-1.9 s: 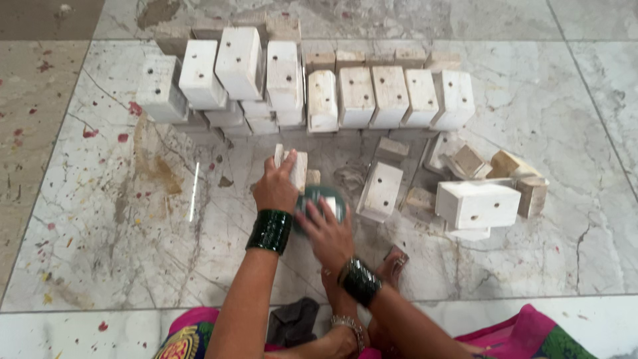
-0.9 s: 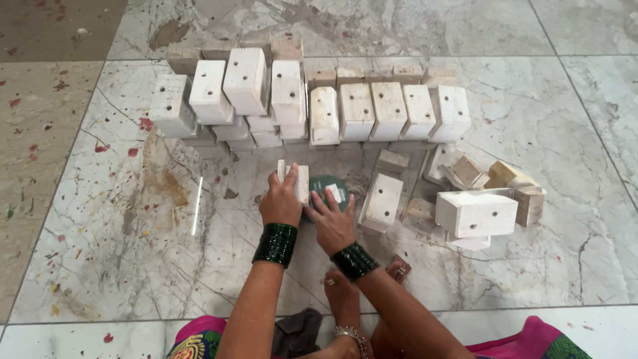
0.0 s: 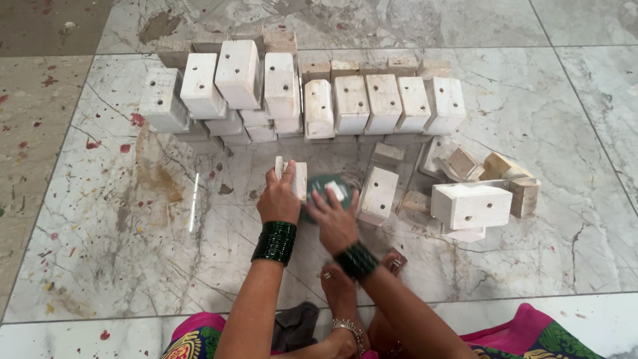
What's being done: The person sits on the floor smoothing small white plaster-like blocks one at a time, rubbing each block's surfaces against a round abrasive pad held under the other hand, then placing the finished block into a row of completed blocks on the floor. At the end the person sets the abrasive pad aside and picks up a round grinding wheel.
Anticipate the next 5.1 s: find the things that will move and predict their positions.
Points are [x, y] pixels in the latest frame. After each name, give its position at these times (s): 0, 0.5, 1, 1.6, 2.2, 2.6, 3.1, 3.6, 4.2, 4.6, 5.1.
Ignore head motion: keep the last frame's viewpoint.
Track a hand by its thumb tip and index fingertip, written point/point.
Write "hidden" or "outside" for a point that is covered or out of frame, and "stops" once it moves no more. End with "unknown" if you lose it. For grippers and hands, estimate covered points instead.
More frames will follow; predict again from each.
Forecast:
green round abrasive disc: [327, 197] [327, 211] [327, 223] [326, 211] [327, 216] [329, 214] [330, 225] [328, 221] [331, 200] [343, 192] [323, 208]
small white stepped block: [294, 181] [296, 180] [298, 180] [297, 179] [301, 180] [302, 181] [302, 180] [303, 180] [300, 182] [302, 192] [305, 193]
left hand: [290, 186]/[292, 161] [291, 185]/[296, 161] [292, 186]/[296, 161] [293, 189]/[294, 160] [295, 189]/[300, 161] [294, 189]/[301, 161] [296, 186]/[302, 162] [296, 188]/[302, 161] [296, 188]/[301, 158] [294, 176]/[282, 166] [292, 169]/[292, 167]
right hand: [326, 220]/[307, 203] [327, 235]/[307, 218] [326, 243]/[309, 226] [323, 234]/[307, 210] [329, 242]/[310, 218] [330, 241]/[310, 216] [329, 254]/[311, 224] [331, 250]/[310, 223] [347, 219]/[324, 196] [345, 214]/[346, 184] [322, 234]/[329, 193]

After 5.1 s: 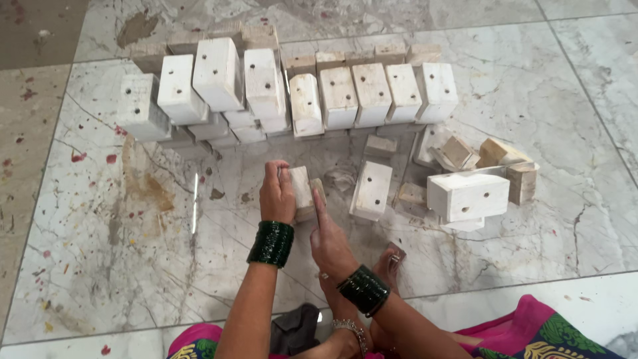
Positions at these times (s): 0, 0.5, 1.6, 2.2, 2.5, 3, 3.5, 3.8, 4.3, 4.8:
green round abrasive disc: [318, 205] [323, 197] [325, 207] [330, 211] [332, 209] [328, 195] [334, 197] [331, 215] [345, 188] [340, 197]
small white stepped block: [299, 191] [301, 189] [308, 193] [309, 193] [308, 190] [309, 190] [309, 190] [311, 180] [310, 194] [308, 188]
left hand: [283, 168]/[284, 166] [288, 168]/[289, 164] [295, 171]/[297, 163] [297, 172]/[300, 162] [293, 171]/[296, 159] [297, 171]/[300, 161] [296, 170]/[297, 159] [295, 164]/[302, 150] [309, 167]/[315, 151] [304, 165]/[309, 152]
right hand: [319, 232]/[323, 190] [324, 230]/[329, 196] [322, 235]/[327, 187] [329, 231]/[327, 183] [329, 221]/[329, 189] [332, 217]/[333, 184] [343, 214]/[327, 183] [330, 235]/[312, 221] [342, 214]/[323, 205] [335, 222]/[322, 214]

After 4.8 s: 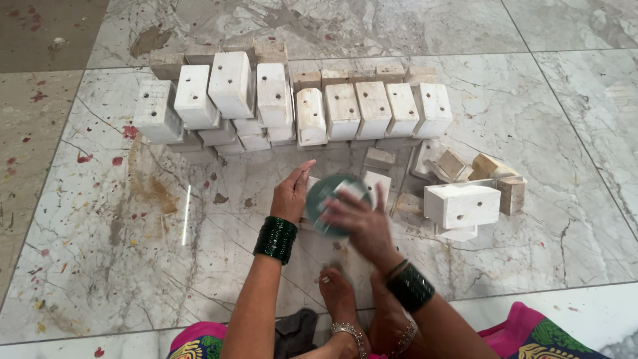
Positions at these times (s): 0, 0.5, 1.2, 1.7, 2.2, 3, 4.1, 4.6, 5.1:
green round abrasive disc: [339, 204] [331, 211] [383, 181] [329, 223] [326, 226] [322, 226] [302, 238] [338, 208] [318, 241]
small white stepped block: [309, 195] [308, 190] [315, 201] [311, 199] [313, 200] [304, 206] [286, 204] [279, 201] [300, 201]
left hand: [306, 174]/[311, 161] [307, 175]/[313, 163] [304, 175]/[309, 162] [297, 176]/[302, 167] [301, 177]/[306, 170] [298, 182]/[304, 174] [277, 181]/[268, 179] [266, 178]/[256, 176] [292, 179]/[284, 172]
right hand: [334, 229]/[321, 221] [332, 225]/[317, 219] [384, 197]/[383, 171] [324, 253]/[332, 207] [322, 251]/[338, 206] [338, 233]/[337, 219] [321, 242]/[323, 240] [351, 224]/[326, 214] [318, 262]/[304, 257]

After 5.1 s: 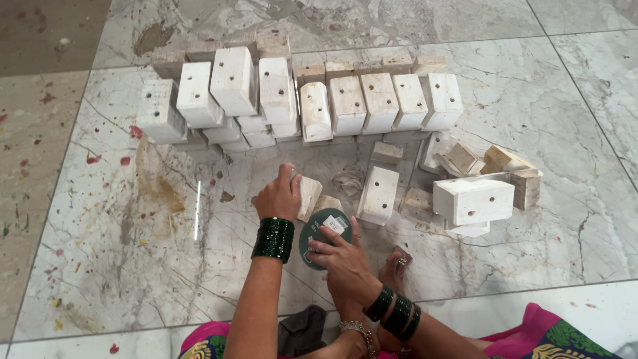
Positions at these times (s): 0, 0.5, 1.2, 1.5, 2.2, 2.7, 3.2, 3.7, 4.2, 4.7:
green round abrasive disc: [326, 237] [352, 225] [354, 226] [323, 213] [317, 224] [307, 222] [303, 225] [306, 224] [319, 214] [320, 226]
small white stepped block: [307, 197] [329, 211] [344, 208] [308, 190] [303, 192] [305, 191] [305, 194] [309, 194] stops
left hand: [298, 175]/[290, 168] [343, 189]/[331, 181] [347, 177]/[339, 183] [314, 184]/[295, 163] [301, 180]/[310, 162] [304, 180]/[313, 160] [303, 177]/[313, 159] [305, 180]/[314, 160] [313, 180]/[320, 161] [306, 181]/[317, 161]
right hand: [326, 258]/[312, 253] [361, 242]/[337, 239] [354, 251]/[335, 238] [311, 233]/[301, 228] [309, 240]/[301, 234] [298, 241]/[288, 237] [291, 246]/[291, 247] [288, 245]/[286, 243] [313, 241]/[301, 238] [318, 237]/[304, 233]

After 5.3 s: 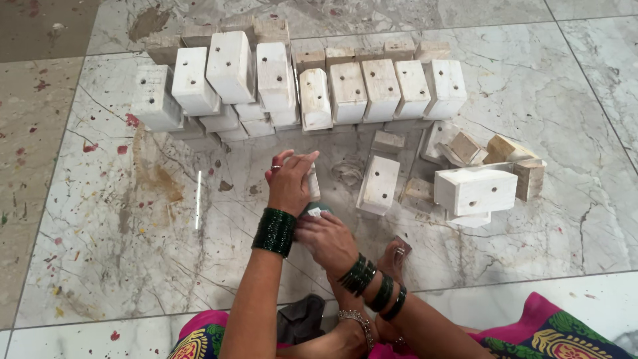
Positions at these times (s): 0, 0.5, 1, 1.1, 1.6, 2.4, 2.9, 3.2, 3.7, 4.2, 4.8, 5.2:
green round abrasive disc: [313, 219] [317, 215] [305, 244] [308, 236] [313, 241] [311, 239] [312, 244] [294, 240] [306, 236] [309, 238] [308, 234] [311, 246]
small white stepped block: [309, 183] [310, 184] [309, 185] [308, 184] [311, 190] [312, 191] [313, 195] [311, 197] stops
left hand: [305, 172]/[317, 151] [303, 174]/[316, 152] [303, 172]/[315, 152] [305, 170]/[316, 151] [324, 175]/[325, 164] [325, 175]/[324, 172] [326, 182]/[323, 179] [324, 184]/[321, 182] [322, 184]/[319, 182] [321, 185]/[319, 184] [324, 183]/[318, 187] [326, 182]/[317, 182]
right hand: [310, 232]/[298, 226] [312, 236]/[300, 226] [303, 265]/[287, 259] [308, 263]/[290, 256] [317, 266]/[294, 255] [313, 265]/[291, 253] [318, 273]/[294, 260] [301, 257]/[289, 249] [306, 265]/[288, 253] [311, 266]/[290, 250] [308, 262]/[289, 248] [314, 276]/[289, 257]

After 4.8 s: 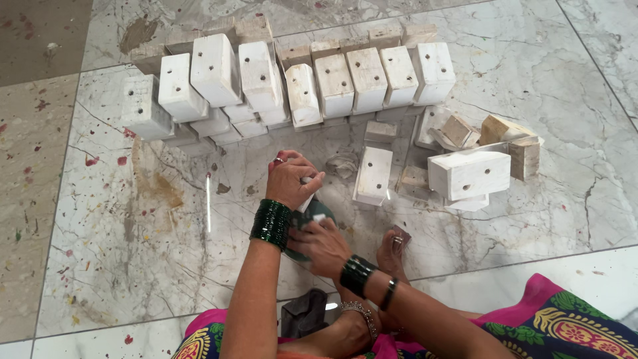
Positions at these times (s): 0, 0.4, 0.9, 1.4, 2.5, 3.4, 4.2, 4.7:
green round abrasive disc: [308, 228] [312, 240] [310, 239] [311, 236] [340, 212] [334, 211] [345, 195] [331, 216]
small white stepped block: [305, 190] [304, 191] [308, 189] [310, 187] [327, 192] [295, 185] [291, 186] [286, 189]
left hand: [320, 177]/[314, 181] [321, 176]/[313, 177] [326, 174]/[315, 173] [326, 176]/[317, 170] [325, 169]/[319, 165] [279, 163]/[273, 156] [276, 165]/[275, 161] [271, 169]/[270, 165]
right hand: [310, 257]/[290, 244] [316, 270]/[291, 253] [311, 266]/[288, 254] [310, 264]/[290, 251] [336, 227]/[329, 224] [340, 236]/[319, 225] [338, 223]/[314, 205] [328, 235]/[303, 219]

